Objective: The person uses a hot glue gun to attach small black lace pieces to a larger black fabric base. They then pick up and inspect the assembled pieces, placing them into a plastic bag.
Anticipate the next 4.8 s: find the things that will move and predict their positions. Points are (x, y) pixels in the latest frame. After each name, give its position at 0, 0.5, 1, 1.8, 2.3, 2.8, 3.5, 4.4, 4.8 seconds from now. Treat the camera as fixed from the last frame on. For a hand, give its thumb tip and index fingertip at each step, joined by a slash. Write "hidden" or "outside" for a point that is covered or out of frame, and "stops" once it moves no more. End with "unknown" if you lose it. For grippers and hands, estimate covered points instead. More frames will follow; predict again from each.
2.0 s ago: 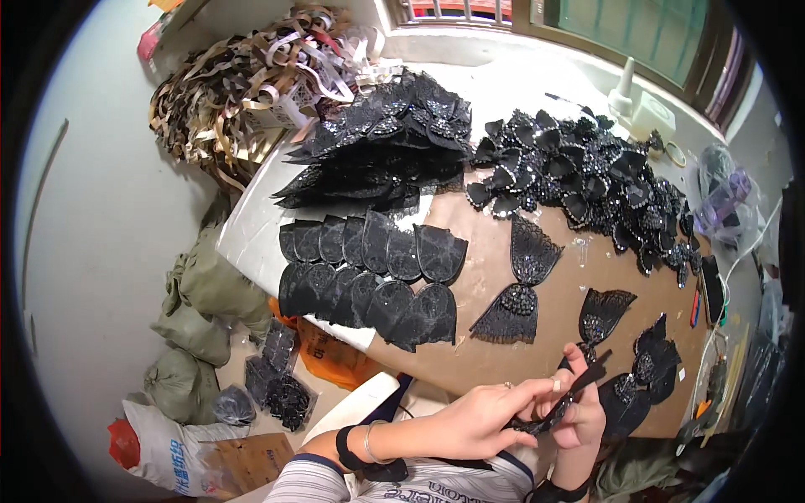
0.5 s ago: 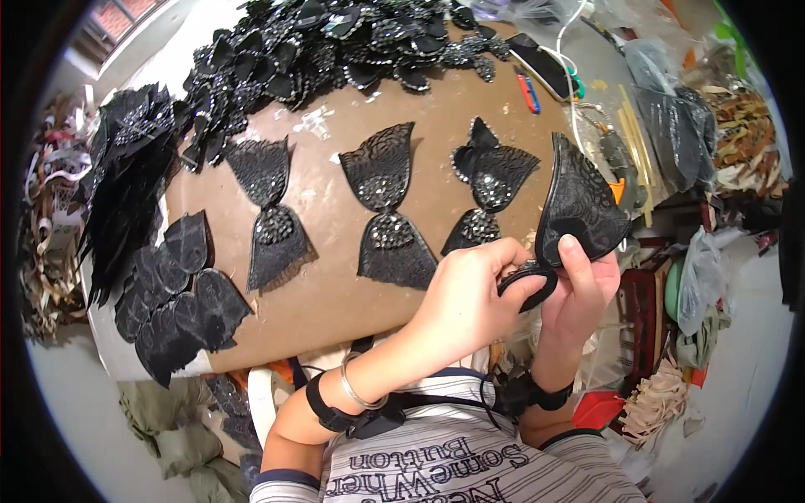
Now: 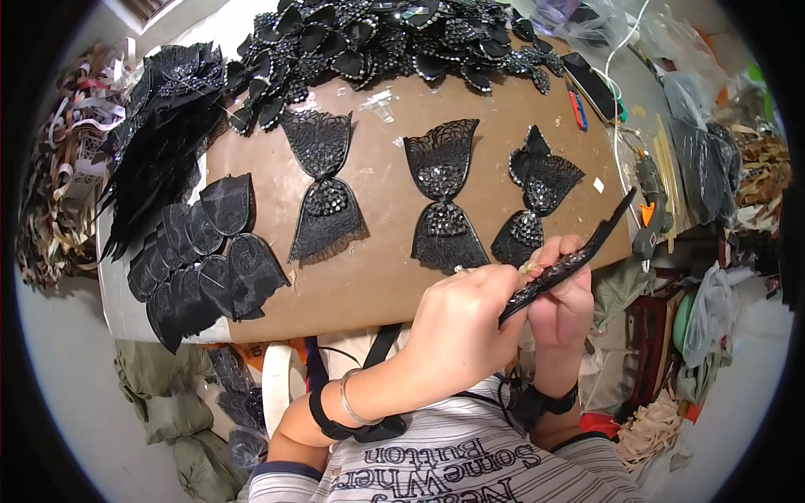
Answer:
black beaded lace bow: (556, 273) (382, 325) (105, 162) hidden hidden hidden hidden hidden hidden
black beaded lace bow: (533, 213) (533, 213) (514, 206) (517, 286) (486, 306) (422, 303) (127, 131) hidden hidden
black beaded lace bow: (443, 200) (443, 200) (443, 200) (443, 200) (443, 200) (443, 200) (443, 200) (470, 260) (421, 267)
small black rhinestone bow: (527, 152) (527, 152) (527, 152) (527, 152) (527, 152) (527, 152) (528, 92) (482, 101) (482, 101)
left hand: (520, 303)/(510, 293) (336, 347)/(325, 345) (87, 165)/(91, 145) (498, 308)/(488, 283) (471, 318)/(460, 299) (357, 297)/(374, 278) (122, 140)/(113, 132) (463, 292)/(425, 230) (411, 302)/(362, 251)
right hand: (566, 272)/(558, 248) (538, 251)/(550, 227) (535, 202)/(563, 199) (537, 268)/(539, 231) (512, 289)/(506, 250) (517, 307)/(479, 255) (542, 93)/(536, 80) (478, 237)/(467, 218) (429, 231)/(413, 215)

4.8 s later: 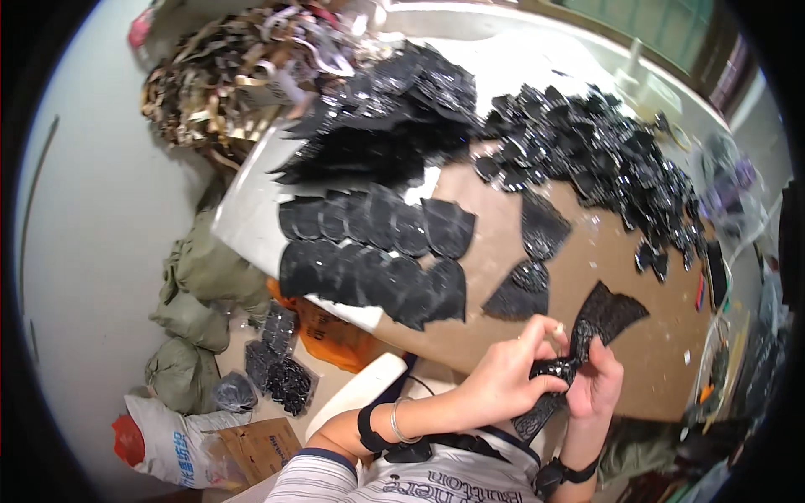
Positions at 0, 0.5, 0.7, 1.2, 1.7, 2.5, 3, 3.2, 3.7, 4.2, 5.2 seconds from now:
black beaded lace bow: (572, 361) (388, 85) (389, 101) hidden hidden hidden hidden hidden hidden hidden hidden
black lace bow: (447, 258) (447, 258) (447, 258) (460, 274) (488, 305) (377, 100) hidden hidden hidden hidden hidden
black lace bow: (407, 255) (407, 255) (407, 255) (407, 255) (407, 255) (407, 255) (437, 291) (458, 309) (379, 98) hidden hidden
black lace bow: (376, 248) (376, 248) (376, 248) (376, 248) (376, 248) (376, 248) (376, 248) (376, 248) (376, 248) (376, 248) (440, 300)
left hand: (563, 381)/(556, 331) (388, 94)/(374, 80) (379, 98)/(360, 76) (456, 287)/(436, 275) (475, 326)/(469, 308) (354, 105)/(358, 86) (441, 296)/(418, 272) (463, 318)/(436, 276) (350, 137)/(357, 83) (370, 223)/(351, 219) (445, 316)/(420, 270)
right hand: (593, 339)/(584, 322) (581, 323)/(580, 323) (579, 333)/(577, 334) (501, 309)/(499, 291) (493, 286)/(492, 265) (549, 297)/(540, 333) (461, 279)/(451, 269) (460, 273)/(456, 266) (531, 256)/(500, 239) (505, 301)/(482, 300) (467, 272)/(451, 265)

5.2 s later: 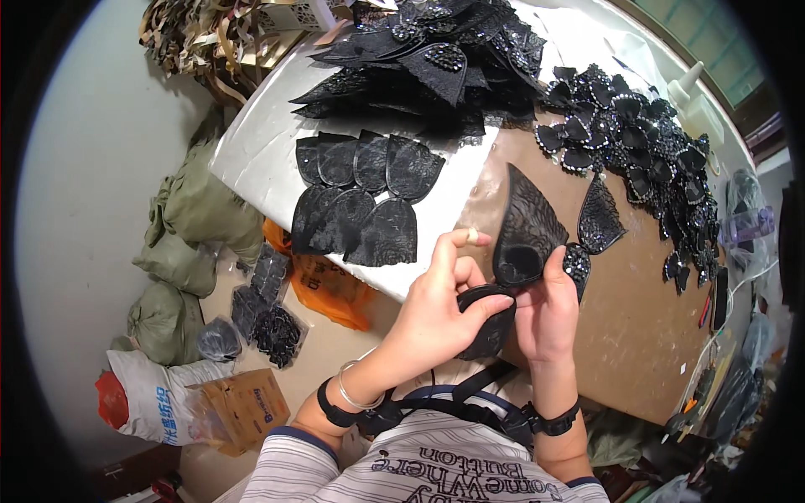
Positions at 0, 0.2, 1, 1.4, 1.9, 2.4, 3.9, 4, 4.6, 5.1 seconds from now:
black lace bow: (509, 285) (516, 289) (529, 291) outside hidden hidden hidden hidden hidden hidden
black lace bow: (400, 199) (400, 199) (400, 199) (400, 199) (401, 201) (501, 292) hidden hidden hidden hidden
black lace bow: (366, 192) (366, 192) (366, 192) (366, 192) (366, 192) (366, 192) (370, 194) (362, 204) (508, 290) (461, 32)
left hand: (504, 301)/(482, 244) (511, 303)/(492, 239) (518, 309)/(509, 251) (405, 15)/outside (405, 202)/(379, 190) (500, 310)/(479, 287) (366, 203)/(344, 197) (372, 212)/(351, 200) (499, 304)/(482, 258) (426, 90)/(429, 46)
right hand: (541, 257)/(521, 245) (522, 274)/(524, 243) (532, 273)/(529, 256) (560, 287)/(550, 261) (533, 299)/(519, 288) (510, 264)/(512, 246) (534, 296)/(515, 286) (503, 295)/(484, 284) (512, 260)/(513, 252) (536, 278)/(527, 248)

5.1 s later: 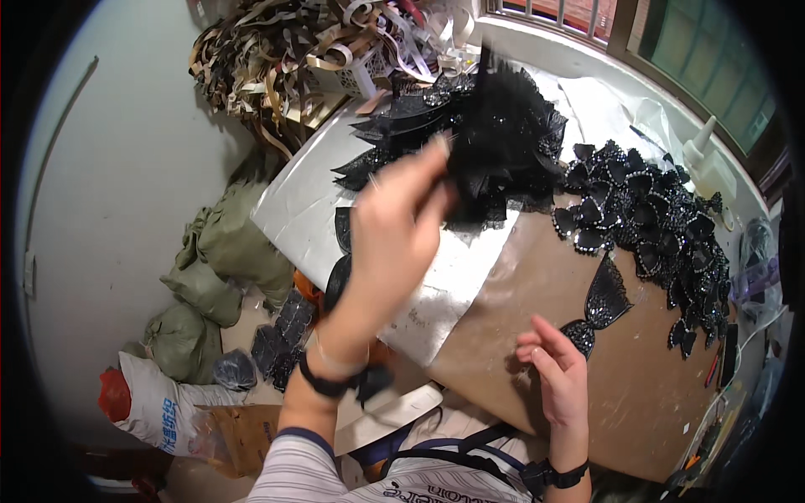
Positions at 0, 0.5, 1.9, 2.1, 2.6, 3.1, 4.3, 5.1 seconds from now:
black lace bow: (345, 251) (345, 251) (482, 256) (436, 72) hidden hidden hidden hidden
black lace bow: (340, 256) (340, 256) (340, 256) (340, 256) (343, 259) (474, 373) hidden hidden
left hand: (443, 192)/(446, 151) (371, 186)/(360, 175) (472, 259)/(467, 243) (423, 97)/(436, 76) (348, 259)/(326, 255) (475, 377)/(458, 341) (521, 19)/(529, 15) unknown
right hand: (534, 352)/(530, 325) (551, 366)/(540, 355) (547, 343)/(534, 318) (542, 360)/(529, 342) (527, 363)/(511, 355) (488, 362)/(479, 337) unknown

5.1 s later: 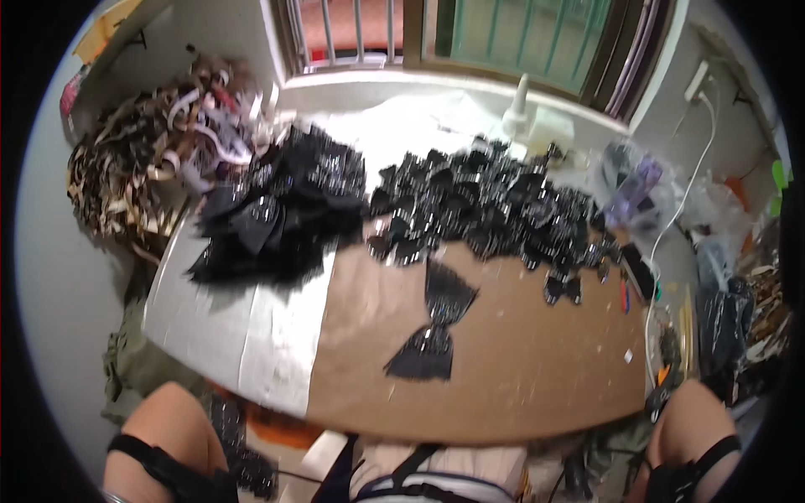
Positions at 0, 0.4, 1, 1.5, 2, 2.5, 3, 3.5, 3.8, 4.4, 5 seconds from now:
black beaded lace bow: (439, 324) (439, 324) (439, 324) (446, 339) (456, 394) (422, 348) (263, 180) hidden hidden hidden hidden
plastic bag of dark fabric: (726, 329) (726, 329) (726, 329) (726, 329) (726, 329) (726, 329) (726, 329) (726, 329) (723, 324) (716, 338) (724, 308)

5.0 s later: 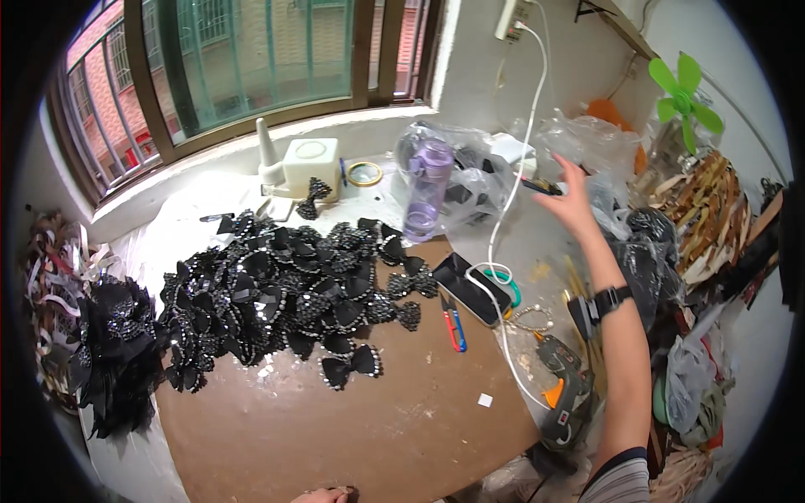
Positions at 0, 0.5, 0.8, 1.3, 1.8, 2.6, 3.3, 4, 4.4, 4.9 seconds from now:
clear bag of black lace pieces: (463, 174) (490, 139) (545, 96) (583, 162) (318, 445) (269, 502) outside (253, 494) (265, 499) (256, 465)
heap of small rhinestone bows: (279, 287) (279, 287) (263, 291) (283, 288) (232, 308) stops
stack of black lace bows: (119, 352) (119, 352) (119, 352) (119, 352) (119, 352) (121, 333) (112, 359) stops
left hand: (342, 497)/(345, 495) (347, 494)/(349, 487) (174, 336)/(155, 306) (229, 283)/(199, 273) (134, 387)/(97, 380) (90, 366)/(86, 379) outside outside outside (203, 413)/(202, 398)
right hand: (538, 198)/(555, 154) (536, 110)/(530, 108) (586, 54)/(580, 50) (668, 132)/(657, 115) (394, 488)/(380, 459) outside outside/(302, 483) outside/(249, 447) outside/(281, 456) (306, 481)/(281, 433)

